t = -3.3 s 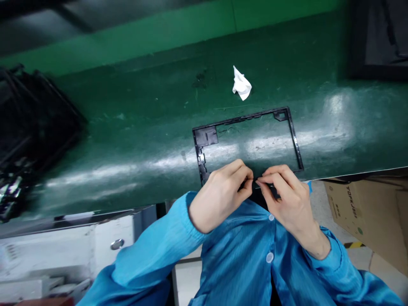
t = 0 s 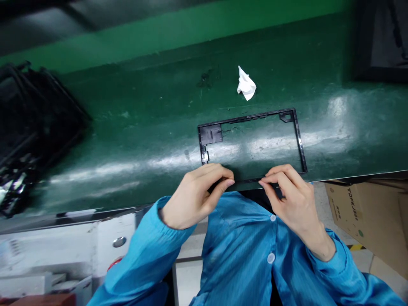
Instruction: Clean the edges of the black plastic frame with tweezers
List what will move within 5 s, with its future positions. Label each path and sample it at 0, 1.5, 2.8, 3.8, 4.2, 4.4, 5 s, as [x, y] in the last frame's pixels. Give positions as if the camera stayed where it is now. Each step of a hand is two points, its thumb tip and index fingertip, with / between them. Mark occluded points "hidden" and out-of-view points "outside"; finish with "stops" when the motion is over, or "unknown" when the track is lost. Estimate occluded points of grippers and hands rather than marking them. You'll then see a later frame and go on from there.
black rectangular plastic frame: [251, 150] [271, 145] stops
left hand: [230, 179]/[232, 183] [243, 177]/[245, 180] [243, 184]/[248, 183] [243, 179]/[245, 184] [241, 180]/[244, 182] [241, 181]/[245, 183] [238, 179]/[240, 185]
right hand: [266, 180]/[265, 184] [263, 181]/[255, 179] stops

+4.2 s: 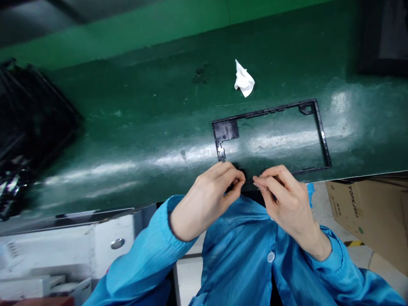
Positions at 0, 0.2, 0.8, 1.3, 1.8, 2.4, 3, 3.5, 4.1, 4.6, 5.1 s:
left hand: [239, 181]/[243, 183] [240, 182]/[244, 184] [236, 179]/[239, 186] [234, 183]/[237, 188] [235, 179]/[239, 181] [234, 187]/[241, 183] [240, 184]/[244, 183] [237, 181]/[240, 182] [237, 180]/[241, 184] stops

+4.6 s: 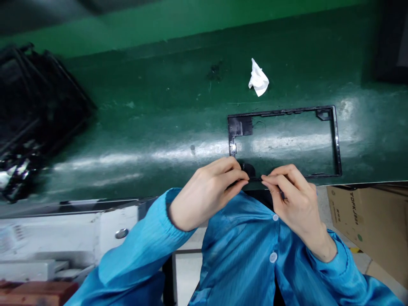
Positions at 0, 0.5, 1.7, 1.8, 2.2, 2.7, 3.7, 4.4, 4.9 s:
left hand: [244, 179]/[245, 179] [243, 176]/[243, 180] [238, 181]/[242, 185] [239, 183]/[245, 185] [235, 187]/[237, 191] [231, 181]/[236, 185] [239, 181]/[240, 184] [238, 181]/[242, 184] [243, 181]/[243, 184]
right hand: [270, 180]/[264, 181] [270, 180]/[264, 182] [272, 181]/[264, 183] [272, 181]/[265, 184] [272, 181]/[265, 182] [271, 181]/[265, 184] [271, 181]/[264, 182] [270, 182]/[264, 183] [260, 184]/[250, 182]

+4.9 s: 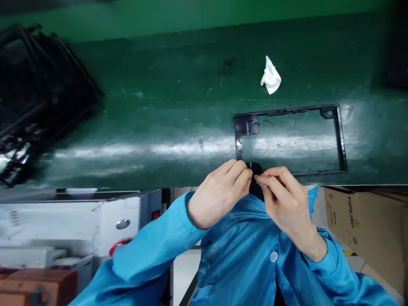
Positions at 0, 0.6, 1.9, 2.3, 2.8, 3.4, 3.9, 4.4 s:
left hand: [250, 178]/[249, 181] [245, 179]/[248, 179] [246, 177]/[250, 179] [244, 178]/[248, 181] [240, 180]/[243, 180] [237, 178]/[238, 181] [239, 180]/[240, 180] [239, 178]/[243, 179]

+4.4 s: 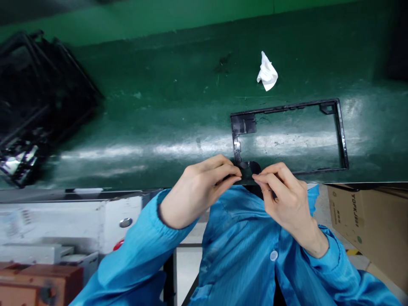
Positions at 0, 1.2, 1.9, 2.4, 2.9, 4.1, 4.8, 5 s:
black rectangular plastic frame: [289, 140] [289, 141] [288, 140] [289, 141] [289, 140] [289, 140] [286, 132] [282, 128]
left hand: [236, 177]/[241, 177] [238, 178]/[242, 180] [238, 177]/[243, 182] [233, 179]/[236, 184] [237, 182]/[241, 186] [231, 184]/[237, 181] [246, 181]/[242, 188] [260, 181]/[254, 186]
right hand: [266, 179]/[255, 179] [267, 180]/[255, 180] [266, 179]/[256, 180] [266, 180]/[256, 180] [267, 180]/[255, 180] [267, 180]/[255, 180] [281, 176]/[265, 177] [293, 172]/[277, 173]

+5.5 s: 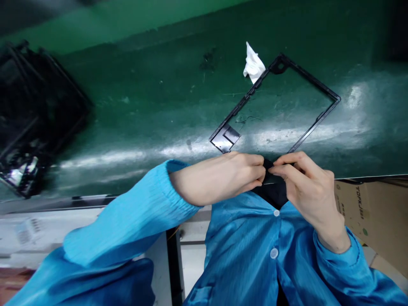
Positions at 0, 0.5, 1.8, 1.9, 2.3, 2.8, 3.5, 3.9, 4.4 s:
black rectangular plastic frame: [275, 122] [274, 120] [275, 122] [276, 122] [280, 122] [281, 121] [285, 122] stops
left hand: [260, 182]/[256, 187] [260, 182]/[256, 187] [255, 181]/[255, 187] [256, 181]/[255, 185] [254, 175]/[253, 178] [242, 170]/[244, 176] [239, 171]/[237, 172] [244, 174]/[246, 176] [253, 176]/[249, 180]

